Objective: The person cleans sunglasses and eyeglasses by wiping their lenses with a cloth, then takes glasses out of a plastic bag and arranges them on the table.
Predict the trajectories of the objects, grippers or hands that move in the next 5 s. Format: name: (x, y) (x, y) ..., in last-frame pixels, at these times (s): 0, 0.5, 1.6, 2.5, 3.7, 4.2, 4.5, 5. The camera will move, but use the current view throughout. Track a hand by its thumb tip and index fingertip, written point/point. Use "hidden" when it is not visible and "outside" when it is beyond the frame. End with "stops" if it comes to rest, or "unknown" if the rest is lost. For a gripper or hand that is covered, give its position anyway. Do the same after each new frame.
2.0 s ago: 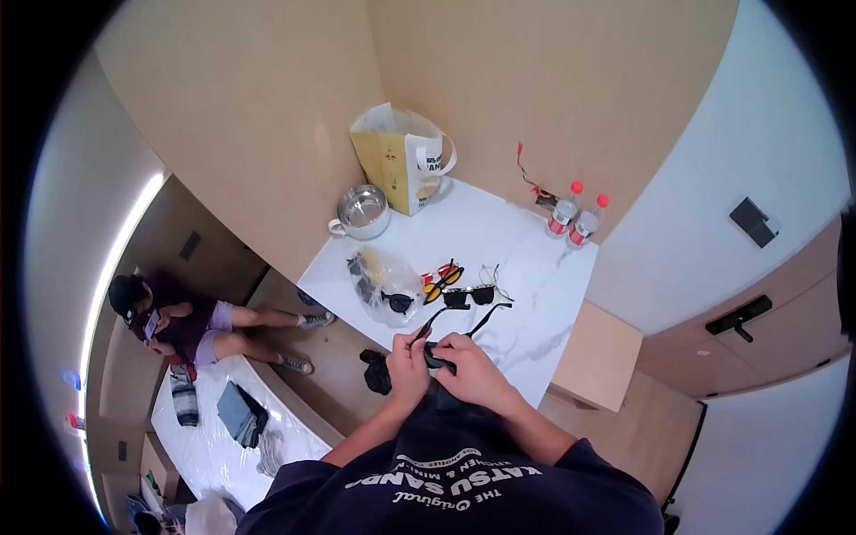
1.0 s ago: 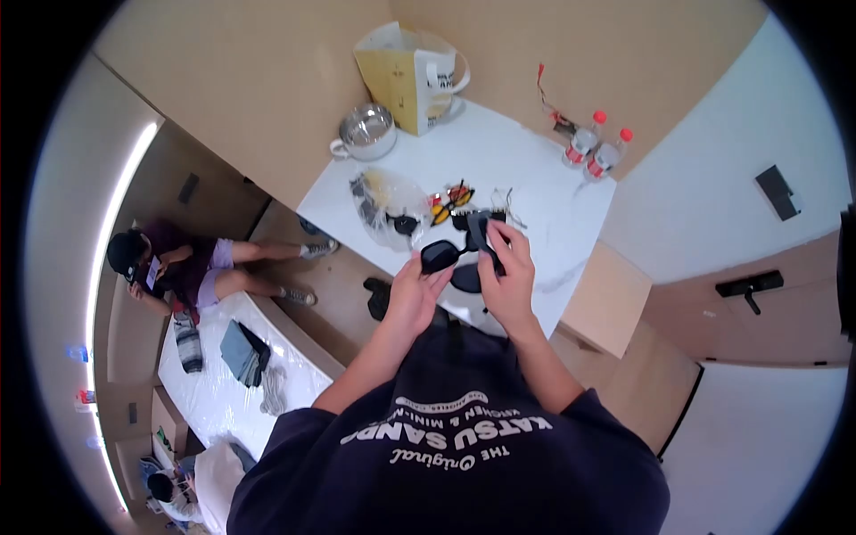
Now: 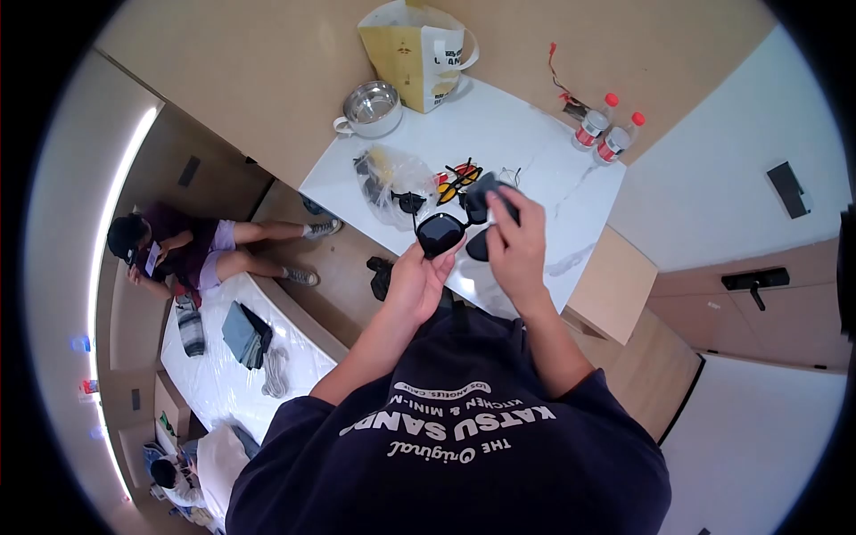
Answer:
black thick-framed sunglasses: (459, 225) (458, 222) (474, 210) (474, 216) (470, 217) (496, 244) (511, 263) (497, 277)
dark gray cleaning cloth: (484, 210) (480, 216) (462, 227) (460, 233) (521, 269) (532, 285) stops
left hand: (426, 235)/(442, 225) (426, 237)/(443, 224) (419, 235)/(437, 227) (418, 240)/(439, 228) (428, 233)/(445, 224) (449, 235)/(456, 239) (464, 246)/(468, 249) (463, 278)/(467, 268)
right hand: (495, 226)/(488, 198) (493, 225)/(481, 197) (455, 263)/(453, 242) (455, 272)/(454, 250) (521, 270)/(523, 253) (537, 221)/(509, 228) (555, 236)/(527, 244) (529, 240)/(512, 248)

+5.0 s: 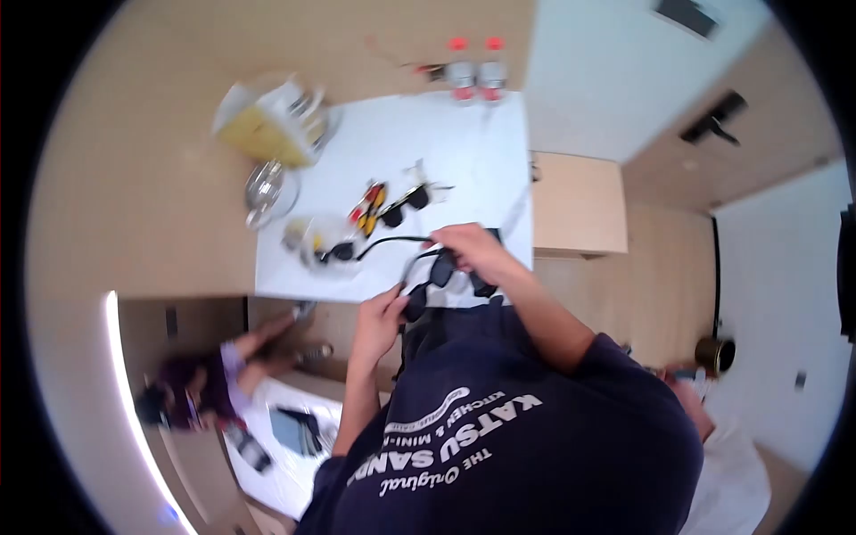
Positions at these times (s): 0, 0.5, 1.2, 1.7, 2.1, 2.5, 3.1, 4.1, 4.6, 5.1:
black thick-framed sunglasses: (429, 282) (426, 276) (422, 279) (405, 268) (355, 251) (337, 247) stops
left hand: (404, 299)/(405, 287) (400, 295)/(403, 290) (389, 291)/(393, 287) (362, 284)/(365, 278) (395, 305)/(399, 304) (427, 321)/(428, 318) (423, 322)/(425, 320) (423, 308)/(425, 310) (425, 313)/(422, 310) (409, 327)/(408, 325)
right hand: (436, 233)/(427, 249) (432, 235)/(423, 248) (431, 242)/(427, 250) (421, 236)/(426, 241) (372, 233)/(382, 241) (343, 239)/(347, 232) (377, 252)/(373, 247) (459, 243)/(463, 237) (430, 213)/(430, 199) (443, 198)/(447, 198)

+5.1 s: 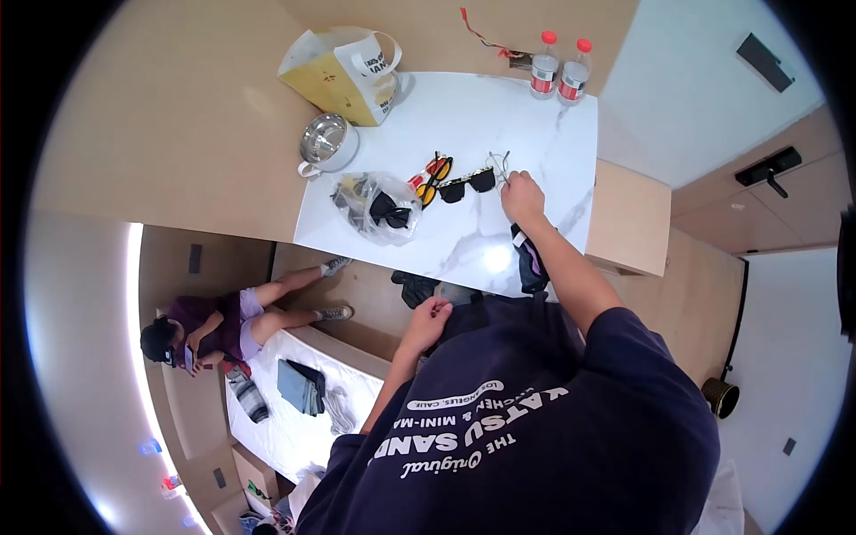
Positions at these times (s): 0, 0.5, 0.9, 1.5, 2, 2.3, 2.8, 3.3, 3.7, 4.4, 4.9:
thin wire-framed eyeglasses: (500, 169) (489, 201) (455, 239) (453, 239) (458, 237) (458, 238) (459, 238) (465, 242) (452, 249) (457, 268) (464, 257)
left hand: (450, 306)/(449, 304) (449, 290)/(449, 285) (457, 270)/(451, 264) (462, 280)/(456, 270) (464, 282)/(459, 265) (464, 282)/(461, 267) (457, 278)/(456, 271) (456, 270)/(453, 267) (436, 269)/(434, 266) (423, 268)/(427, 266) (428, 254)/(432, 252)
right hand: (508, 185)/(512, 185) (496, 214)/(498, 215) (466, 256)/(469, 270) (465, 259)/(463, 268) (465, 256)/(464, 266) (464, 257)/(463, 268) (462, 254)/(462, 266) (460, 252)/(463, 255) (461, 268)/(445, 254) (496, 221)/(494, 219) (490, 245)/(489, 246)

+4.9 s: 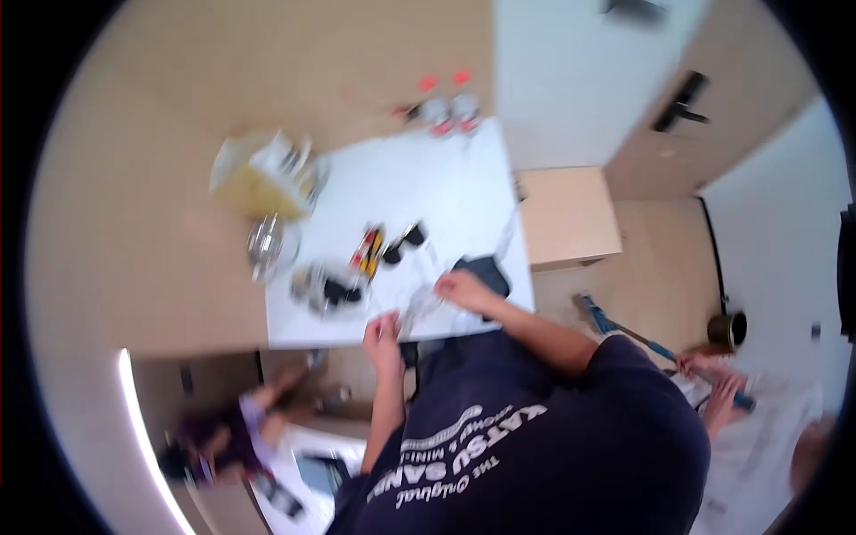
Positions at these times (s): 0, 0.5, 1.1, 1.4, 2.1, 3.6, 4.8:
dark gray cleaning cloth: (484, 277) (484, 277) (484, 277) (484, 277) (481, 279) (407, 272) (391, 256)
thin wire-framed eyeglasses: (419, 309) (463, 287) (474, 290) (473, 295) (441, 291) (370, 252) (368, 251)
left hand: (384, 317)/(388, 314) (427, 276)/(429, 280) (450, 268)/(450, 274) (448, 272)/(452, 277) (408, 272)/(413, 275) (346, 263)/(347, 266) (347, 252)/(350, 249)
right hand: (436, 291)/(437, 291) (487, 273)/(489, 281) (506, 294)/(506, 295) (502, 305)/(502, 307) (477, 311)/(492, 292) (398, 281)/(394, 256) (389, 274)/(390, 252)

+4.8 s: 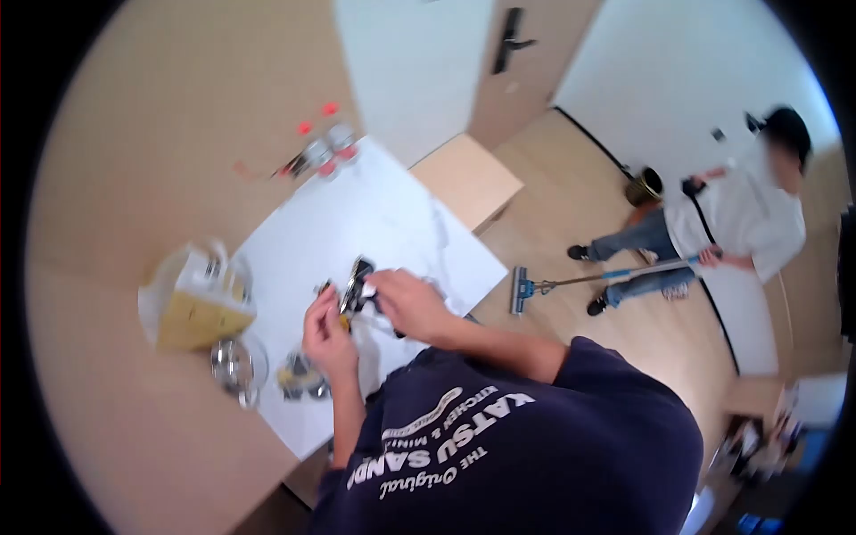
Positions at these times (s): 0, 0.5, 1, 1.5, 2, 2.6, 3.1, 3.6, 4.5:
dark gray cleaning cloth: (369, 289) (392, 275) (390, 301) (391, 294) (390, 297) (380, 317) (383, 316) (380, 328) (406, 258)
thin wire-framed eyeglasses: (353, 292) (377, 279) (372, 293) (373, 287) (373, 288) (369, 281) (368, 287) (370, 285) (391, 282)
left hand: (333, 306)/(334, 301) (353, 296)/(353, 289) (349, 298)/(353, 290) (348, 292)/(353, 292) (349, 295)/(353, 293) (357, 298)/(356, 297) (354, 302)/(355, 300) (358, 307)/(356, 304) (359, 303)/(366, 298)
right hand: (386, 297)/(375, 278) (408, 291)/(401, 274) (404, 305)/(393, 292) (403, 298)/(393, 287) (406, 305)/(401, 296) (383, 316)/(374, 299) (386, 316)/(376, 302) (379, 315)/(376, 308) (424, 280)/(412, 264)

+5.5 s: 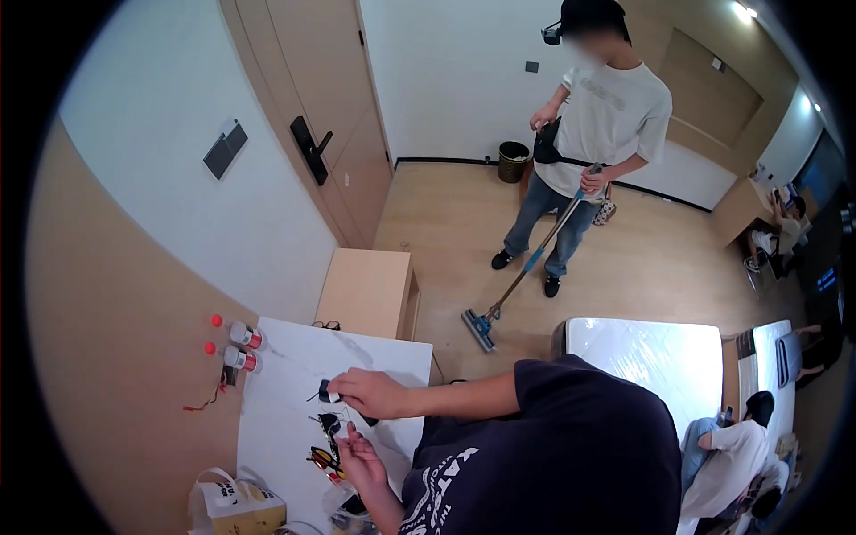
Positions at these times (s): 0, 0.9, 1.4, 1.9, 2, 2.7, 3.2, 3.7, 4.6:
dark gray cleaning cloth: (332, 393) (336, 440) (328, 427) (354, 468) (340, 448) (343, 426) (346, 439) (367, 442) (392, 410)
thin wire-framed eyeglasses: (341, 411) (331, 415) (323, 412) (349, 444) (340, 423) (332, 410) (336, 411) (345, 420) (351, 414)
left hand: (335, 439)/(344, 440) (339, 446)/(345, 438) (332, 445)/(342, 437) (359, 467)/(363, 465) (355, 459)/(358, 455) (344, 446)/(351, 447) (345, 449)/(352, 443) (341, 449)/(350, 437) (345, 443)/(347, 444)
right hand: (349, 399)/(333, 391) (356, 443)/(337, 440) (349, 433)/(332, 429) (372, 465)/(355, 468) (365, 450)/(344, 448) (356, 426)/(341, 425) (364, 439)/(345, 441) (375, 442)/(359, 441) (348, 387)/(352, 397)

